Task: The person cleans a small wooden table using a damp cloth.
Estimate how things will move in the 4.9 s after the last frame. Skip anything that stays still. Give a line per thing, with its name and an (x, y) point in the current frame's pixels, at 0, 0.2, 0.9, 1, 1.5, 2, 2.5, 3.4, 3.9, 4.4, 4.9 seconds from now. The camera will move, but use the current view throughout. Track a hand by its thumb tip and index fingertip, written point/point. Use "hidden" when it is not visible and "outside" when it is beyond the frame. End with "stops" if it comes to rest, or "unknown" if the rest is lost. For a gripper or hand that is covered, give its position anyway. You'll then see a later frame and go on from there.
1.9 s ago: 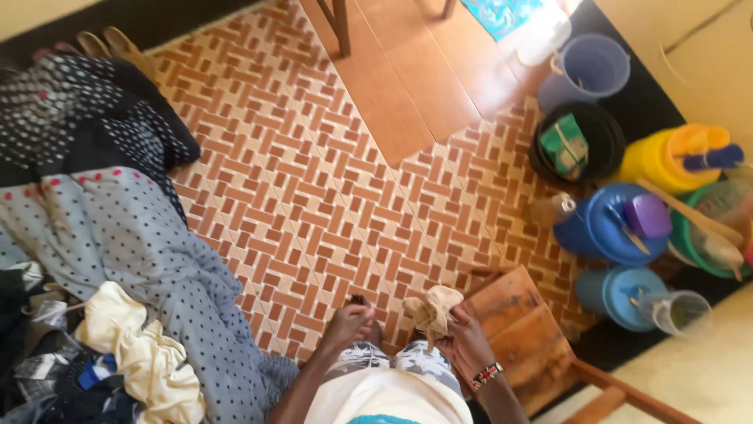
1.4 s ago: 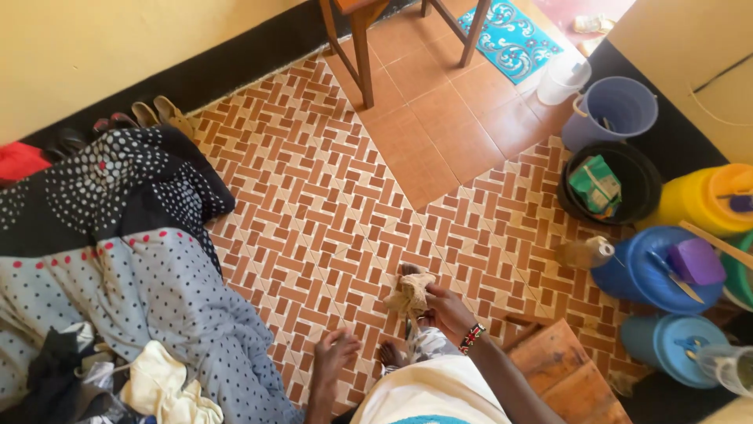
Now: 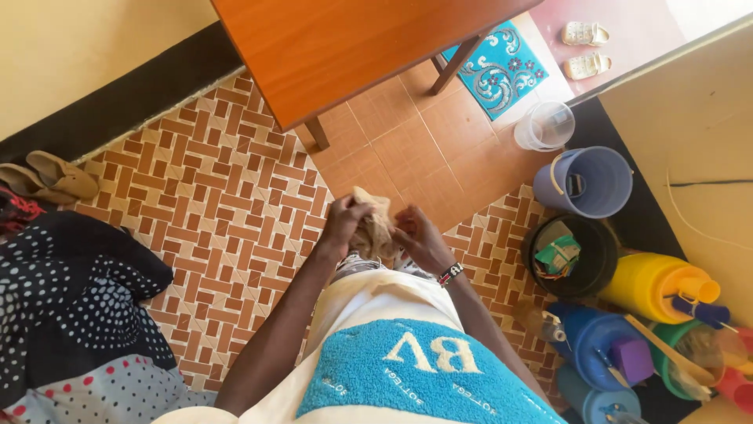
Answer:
beige cloth: (372, 224) (326, 199) (224, 142) (217, 110) (193, 65) (191, 62) (203, 55) outside outside outside outside
small orange-brown wooden table: (359, 35) (359, 35) (359, 35) (359, 35) (306, 42) (302, 48) (319, 44) (346, 84) (344, 88) (336, 92) (317, 98)
left hand: (373, 207)/(375, 204) (323, 183)/(328, 173) (217, 117)/(209, 115) (211, 90)/(199, 84) (179, 42)/(176, 43) (177, 42)/(174, 42) (195, 38)/(189, 33) outside outside outside outside
right hand: (395, 228)/(400, 220) (390, 207)/(393, 200) (421, 114)/(426, 115) (419, 69)/(422, 74) outside outside outside (454, 114)/(458, 127) (440, 144)/(451, 169) (419, 153)/(430, 184) (390, 164)/(392, 190)

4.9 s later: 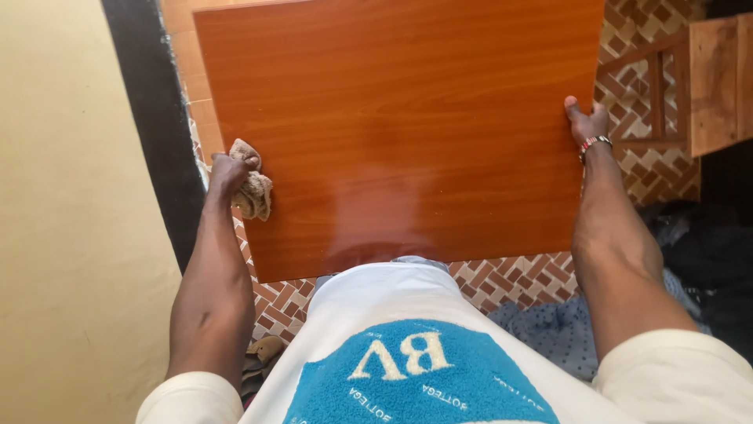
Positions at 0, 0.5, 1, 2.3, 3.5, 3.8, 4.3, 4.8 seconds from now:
beige cloth: (252, 185) (250, 180) (254, 186) (254, 185) (393, 227) (420, 221) (425, 196) (383, 198)
small orange-brown wooden table: (409, 135) (402, 136) (405, 140) (400, 143) (365, 188) stops
left hand: (254, 159)/(232, 163) (255, 154)/(244, 158) (259, 159)/(249, 162) (255, 155)/(243, 162) (370, 216)/(369, 219) (394, 199)/(393, 188) (339, 259)/(330, 252) (299, 265)/(267, 242)
right hand: (564, 95)/(582, 104) (555, 96)/(567, 99) (552, 98)/(570, 101) (547, 109)/(567, 110) (437, 231)/(439, 228) (460, 216)/(471, 207) (444, 252)/(447, 228) (364, 225)/(359, 208)

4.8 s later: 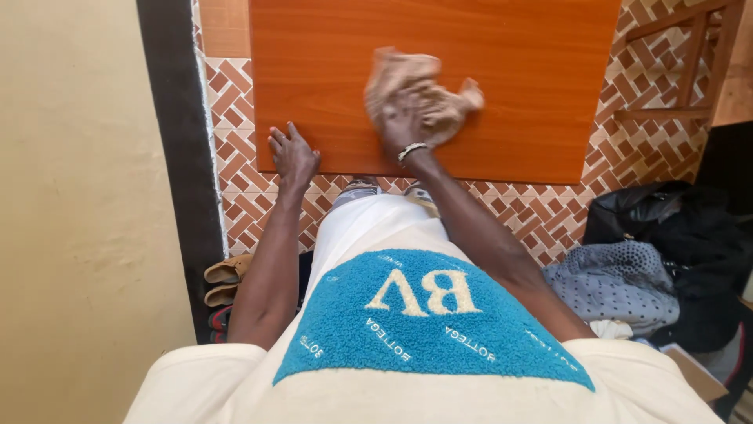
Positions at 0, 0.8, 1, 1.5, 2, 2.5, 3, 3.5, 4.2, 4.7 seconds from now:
beige cloth: (414, 94) (413, 124) (388, 117) (442, 115) (426, 79) (323, 115) (324, 109) (491, 32) (388, 48) (487, 87)
left hand: (318, 152)/(286, 122) (331, 154)/(301, 158) (337, 144)/(299, 161) (329, 130)/(300, 157) (316, 121)/(297, 153) (318, 117)/(298, 143) (305, 108)/(263, 109) (330, 145)/(265, 118) (335, 148)/(267, 122) (339, 145)/(273, 122)
right hand: (389, 123)/(387, 102) (423, 151)/(423, 121) (409, 139)/(398, 112) (424, 168)/(417, 139) (418, 120)/(422, 82) (354, 163)/(337, 135) (333, 156)/(317, 140) (477, 74)/(497, 42) (396, 107)/(392, 80) (475, 114)/(495, 76)

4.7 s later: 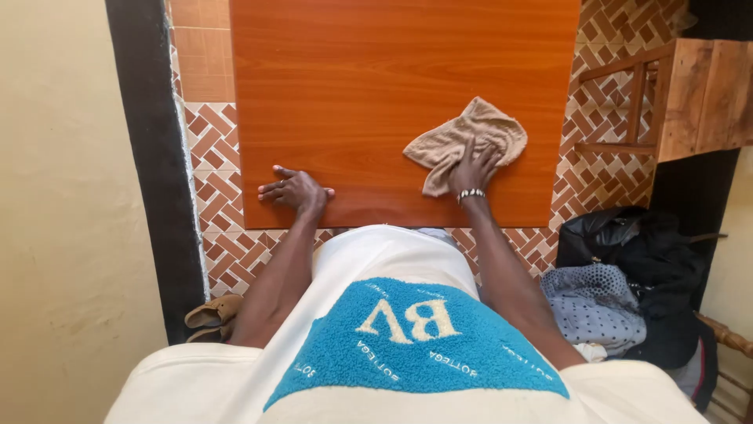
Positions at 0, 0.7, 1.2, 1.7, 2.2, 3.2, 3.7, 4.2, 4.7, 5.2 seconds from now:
beige cloth: (468, 144) (278, 111) (376, 7) (487, 31) outside (507, 41) (398, 13) (544, 35) (439, 148) (471, 165)
right hand: (458, 166)/(475, 135) (294, 133)/(280, 106) (366, 29)/outside (454, 30)/(491, 37) (284, 21)/outside (469, 40)/(507, 32) (394, 56)/(399, 25) (512, 53)/(546, 44) (399, 163)/(426, 148) (438, 182)/(475, 168)

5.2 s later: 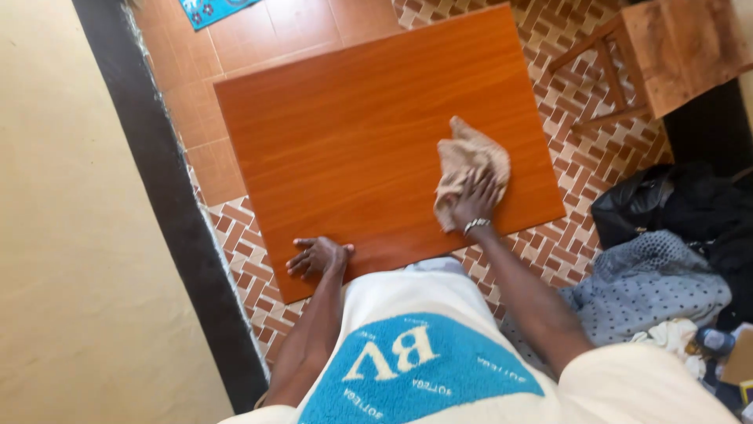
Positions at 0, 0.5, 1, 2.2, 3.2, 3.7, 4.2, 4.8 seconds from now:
beige cloth: (471, 168) (441, 156) (495, 179) (522, 170) (522, 169) (418, 194) (444, 140) (501, 115)
right hand: (446, 194)/(475, 170) (408, 204)/(418, 174) (460, 202)/(493, 173) (483, 184)/(523, 170) (469, 173)/(497, 158) (437, 220)/(428, 194) (420, 161)/(425, 134) (477, 135)/(492, 111)

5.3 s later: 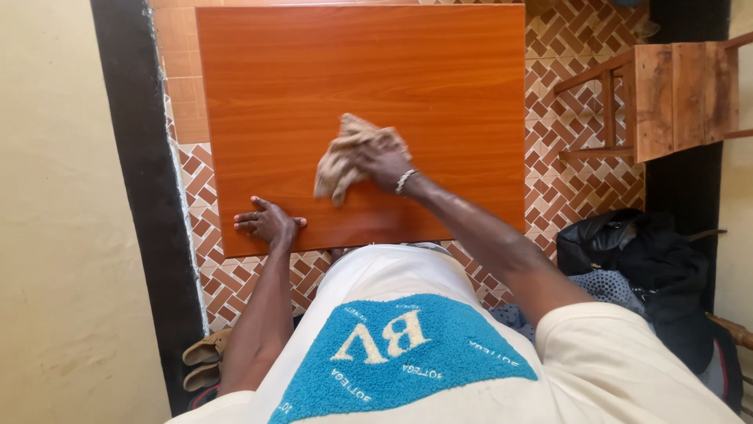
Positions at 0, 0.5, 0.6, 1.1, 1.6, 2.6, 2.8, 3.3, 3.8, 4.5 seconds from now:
beige cloth: (356, 153) (445, 139) (369, 149) (491, 150) (342, 166) (379, 157) (444, 151) (301, 199) (255, 174) (273, 176)
left hand: (306, 217)/(249, 198) (306, 217)/(251, 199) (307, 217)/(252, 198) (303, 217)/(246, 198) (299, 219)/(245, 202) (266, 214)/(252, 206) (270, 214)/(254, 209) (325, 229)/(300, 205) (283, 180)/(239, 170) (292, 166)/(254, 162)
right hand: (368, 170)/(347, 157) (405, 167)/(412, 152) (366, 200)/(361, 177) (465, 190)/(481, 163) (355, 187)/(351, 165) (391, 177)/(394, 157) (419, 180)/(438, 161) (373, 187)/(380, 171) (392, 188)/(412, 173) (410, 143)/(430, 130)

